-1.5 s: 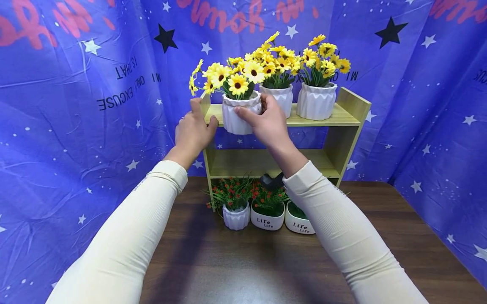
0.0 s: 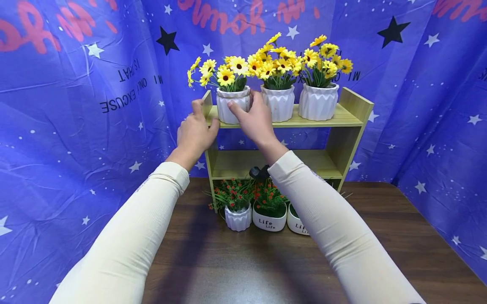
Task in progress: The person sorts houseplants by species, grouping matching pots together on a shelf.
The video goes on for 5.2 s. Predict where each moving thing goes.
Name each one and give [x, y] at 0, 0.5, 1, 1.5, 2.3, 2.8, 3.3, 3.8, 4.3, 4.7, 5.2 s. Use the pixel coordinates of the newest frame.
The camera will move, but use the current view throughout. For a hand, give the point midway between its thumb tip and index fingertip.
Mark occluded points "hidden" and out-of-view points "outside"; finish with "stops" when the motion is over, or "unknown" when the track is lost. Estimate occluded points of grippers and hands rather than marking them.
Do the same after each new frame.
oval Life pot of red flowers: [297, 217] [297, 217] [297, 217] [297, 217] [297, 217] [297, 217] [311, 211] [316, 209] [325, 211] [331, 204] [328, 185]
right hand: [240, 95] [276, 133] [312, 184] [337, 214] [325, 220] [319, 220] [315, 216] [320, 215] [333, 216] [338, 211] [335, 193]

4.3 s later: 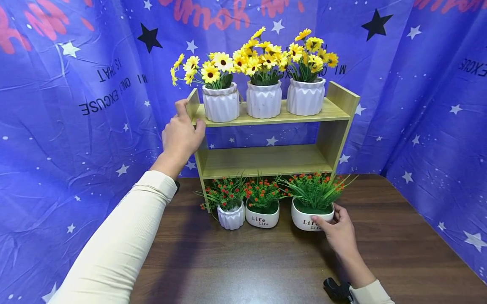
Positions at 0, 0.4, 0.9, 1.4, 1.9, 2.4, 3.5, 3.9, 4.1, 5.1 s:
oval Life pot of red flowers: [313, 207] [318, 199] [315, 181] [310, 163] [306, 155] [304, 150] [304, 145] stops
right hand: [324, 210] [328, 205] [325, 188] [321, 171] [317, 158] [314, 150] [320, 155] [318, 177] [309, 190] [275, 215]

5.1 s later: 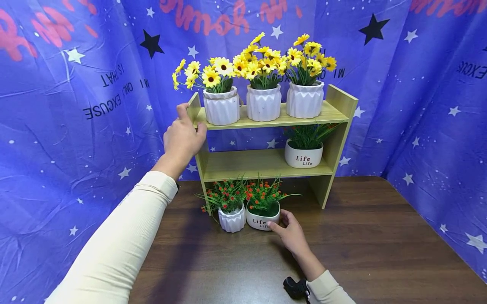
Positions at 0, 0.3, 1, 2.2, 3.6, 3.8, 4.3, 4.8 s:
oval Life pot of red flowers: [263, 210] [263, 208] [262, 205] [271, 206] [273, 170] [272, 167] [268, 159] [266, 153]
right hand: [275, 217] [272, 215] [269, 207] [279, 208] [285, 173] [283, 170] [278, 161] [274, 155]

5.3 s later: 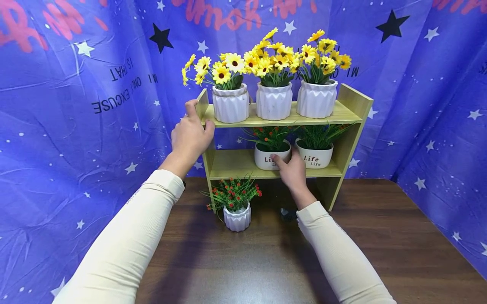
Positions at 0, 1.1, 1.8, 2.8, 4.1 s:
right hand: [281, 149] [276, 186] [251, 210] [239, 212] [245, 216]

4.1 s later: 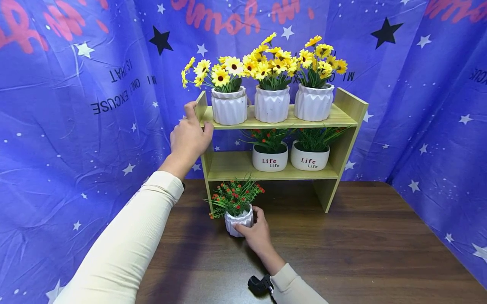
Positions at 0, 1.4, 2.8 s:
white ribbed pot of red flowers: [238, 212] [241, 183] [232, 157]
right hand: [242, 217] [246, 190] [236, 158]

